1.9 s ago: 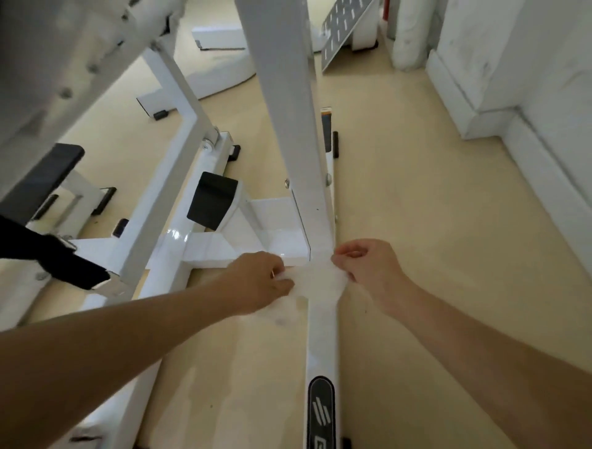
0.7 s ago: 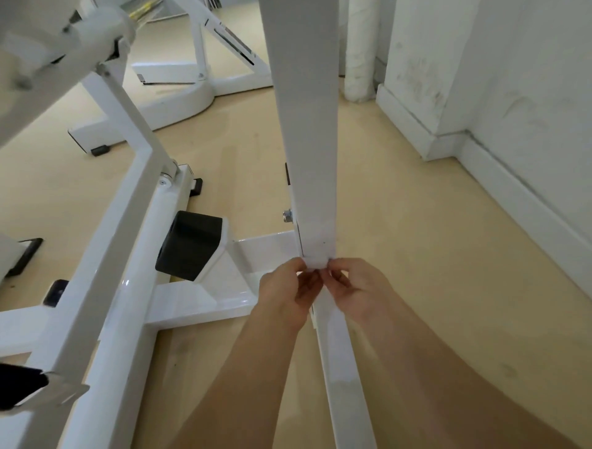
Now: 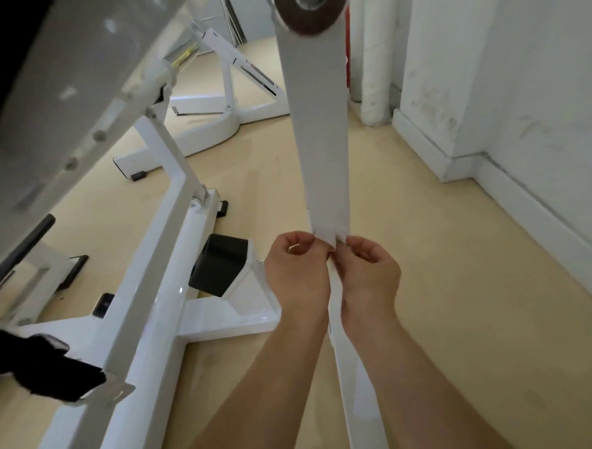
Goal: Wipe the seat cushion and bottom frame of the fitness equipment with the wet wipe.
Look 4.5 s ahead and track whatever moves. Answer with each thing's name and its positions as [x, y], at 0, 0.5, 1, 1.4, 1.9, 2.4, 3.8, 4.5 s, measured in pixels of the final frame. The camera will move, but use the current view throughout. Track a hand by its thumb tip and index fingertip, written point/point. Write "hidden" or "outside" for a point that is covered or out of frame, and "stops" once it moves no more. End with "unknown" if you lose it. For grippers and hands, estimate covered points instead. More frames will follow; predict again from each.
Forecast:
white wet wipe: [330, 240] [334, 157] [305, 106] [288, 56] hidden hidden [400, 248] [368, 177]
left hand: [326, 237]/[316, 238] [334, 158]/[327, 156] [308, 119]/[320, 112] [273, 76]/[296, 36] [325, 179]/[348, 131] [316, 200]/[309, 161] [397, 240]/[395, 234] [359, 204]/[366, 206]
right hand: [328, 245]/[337, 242] [333, 174]/[341, 162] [327, 129]/[324, 116] [313, 65]/[304, 62] [328, 147]/[338, 82] [285, 126]/[333, 73] [413, 231]/[397, 231] [362, 193]/[339, 182]

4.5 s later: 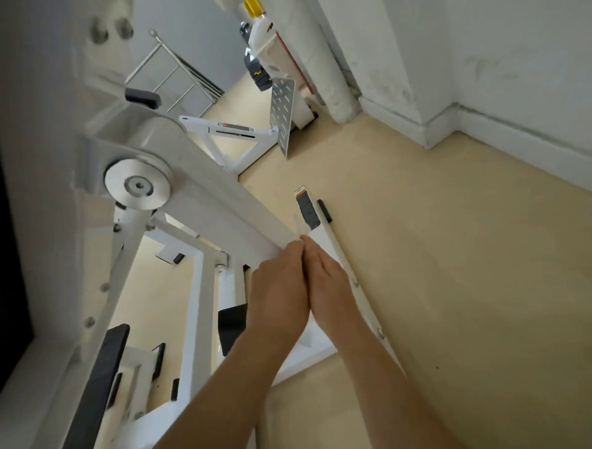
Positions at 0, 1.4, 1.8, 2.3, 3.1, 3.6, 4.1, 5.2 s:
white wet wipe: [300, 229] hidden [324, 280] [223, 266] [233, 260] [248, 264] [261, 269] [314, 316]
left hand: [298, 258]/[307, 254] [324, 278]/[318, 272] [297, 313]/[313, 306] [279, 352]/[284, 341] [265, 271]/[258, 264] [254, 275]/[247, 248] [259, 280]/[265, 251] [314, 320]/[328, 323]
right hand: [301, 245]/[283, 239] [306, 297]/[318, 257] [304, 296]/[314, 272] [249, 270]/[240, 258] [235, 260]/[252, 259] [264, 271]/[271, 265] [323, 287]/[291, 260] [320, 326]/[301, 319]

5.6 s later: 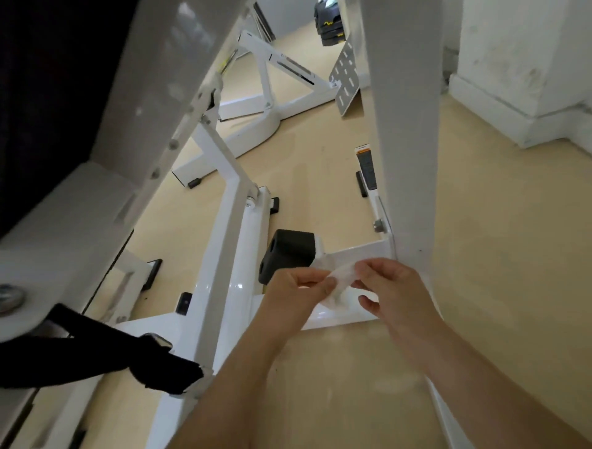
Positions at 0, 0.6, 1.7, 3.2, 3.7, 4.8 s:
white wet wipe: [341, 281] [331, 308] [310, 249] [288, 264] [312, 276] [309, 224]
left hand: [337, 277]/[345, 277] [334, 295]/[329, 297] [275, 212]/[294, 214] [286, 260]/[285, 256] [293, 278]/[296, 276] [299, 222]/[314, 218]
right hand: [356, 266]/[350, 268] [330, 250]/[322, 258] [344, 266]/[333, 251] [300, 272]/[291, 256] [331, 279]/[324, 255] [299, 269]/[295, 231]

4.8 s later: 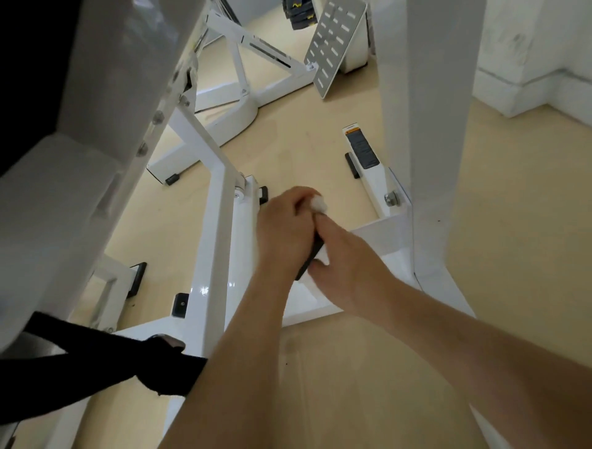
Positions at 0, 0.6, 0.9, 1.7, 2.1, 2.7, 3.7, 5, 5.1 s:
white wet wipe: [317, 204] [324, 219] [327, 227] [382, 267] [362, 272] [358, 244] [388, 217] [320, 268] [313, 258]
left hand: [306, 202]/[322, 197] [270, 214]/[271, 220] [308, 221]/[316, 217] [353, 251]/[363, 250] [330, 247]/[352, 260] [358, 192]/[339, 170] [371, 243]/[381, 222] [319, 267]/[317, 269] [321, 265]/[319, 258]
right hand: [313, 253]/[304, 212] [350, 261]/[331, 250] [369, 285]/[350, 290] [385, 271]/[389, 277] [396, 291]/[415, 288] [385, 283]/[374, 275] [430, 284]/[405, 264] [332, 276]/[318, 263] [328, 269]/[312, 260]

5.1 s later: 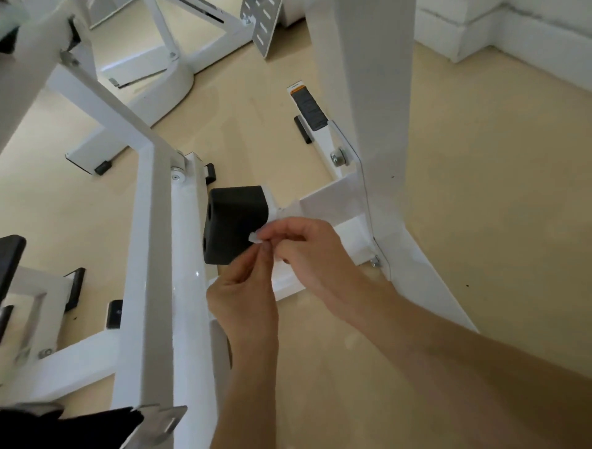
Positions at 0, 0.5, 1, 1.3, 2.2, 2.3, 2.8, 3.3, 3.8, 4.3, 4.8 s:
white wet wipe: [257, 238] [289, 272] [355, 241] [352, 251] [362, 272] [352, 278] [330, 289] [295, 302] [259, 269] [212, 284] [229, 361]
left hand: [268, 246]/[264, 237] [287, 271]/[295, 278] [367, 273]/[347, 237] [350, 281]/[330, 241] [345, 276]/[350, 267] [334, 280]/[337, 276] [312, 291]/[320, 296] [277, 301]/[282, 307] [269, 288]/[272, 272] [229, 328]/[209, 289] [243, 400]/[233, 362]
right hand: [276, 248]/[255, 241] [295, 275]/[281, 274] [344, 278]/[352, 243] [375, 291]/[357, 258] [406, 299]/[390, 302] [399, 302]/[385, 306] [353, 298]/[338, 290] [333, 331]/[327, 330] [334, 333]/[324, 337] [338, 338]/[324, 345] [304, 396]/[287, 407]

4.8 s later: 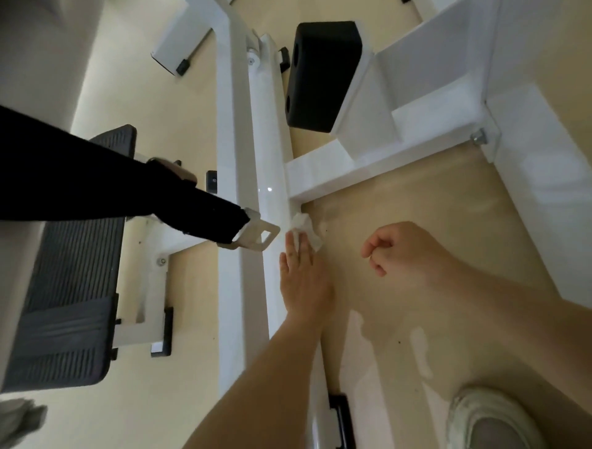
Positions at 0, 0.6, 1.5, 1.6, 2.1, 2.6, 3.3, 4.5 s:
white wet wipe: [305, 231] [318, 284] [328, 409] [327, 399] [331, 414] [311, 400] [323, 396] hidden
left hand: [317, 261]/[308, 232] [316, 323]/[319, 285] outside/[323, 419] outside/[325, 411] outside/[327, 437] outside/[307, 422] outside/[335, 431] [340, 413]/[348, 373]
right hand: [377, 255]/[361, 259] [377, 294]/[367, 303] [348, 364]/[330, 363] [364, 387]/[349, 389] [369, 442]/[354, 440] [380, 414]/[360, 408] [364, 431]/[340, 421] [377, 409]/[362, 416]

